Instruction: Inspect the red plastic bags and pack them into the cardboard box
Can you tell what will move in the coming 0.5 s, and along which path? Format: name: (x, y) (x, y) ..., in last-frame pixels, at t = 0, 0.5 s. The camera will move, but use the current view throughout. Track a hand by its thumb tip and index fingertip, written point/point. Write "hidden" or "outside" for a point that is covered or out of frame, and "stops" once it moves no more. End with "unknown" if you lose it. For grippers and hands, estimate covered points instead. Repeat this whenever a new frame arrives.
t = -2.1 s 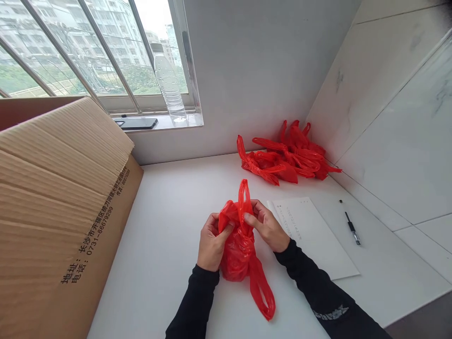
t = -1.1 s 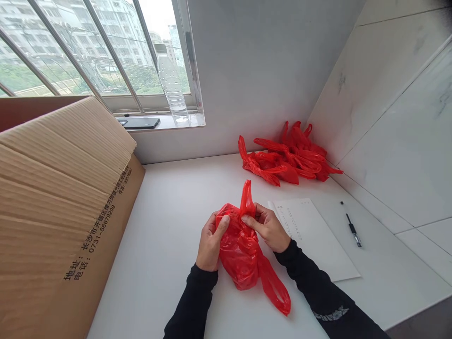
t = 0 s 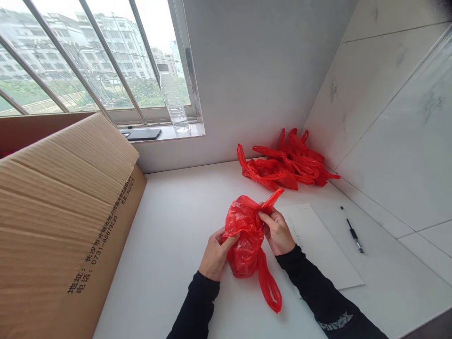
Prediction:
right hand: (259, 211)/(258, 208) (249, 220)/(247, 217)

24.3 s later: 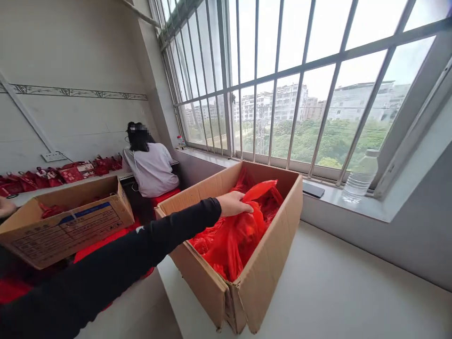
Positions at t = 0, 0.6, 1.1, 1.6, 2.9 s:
knotted red plastic bag: (240, 226) (247, 200) outside outside outside
left hand: (256, 216)/(253, 214) (267, 184)/(271, 180) outside outside outside

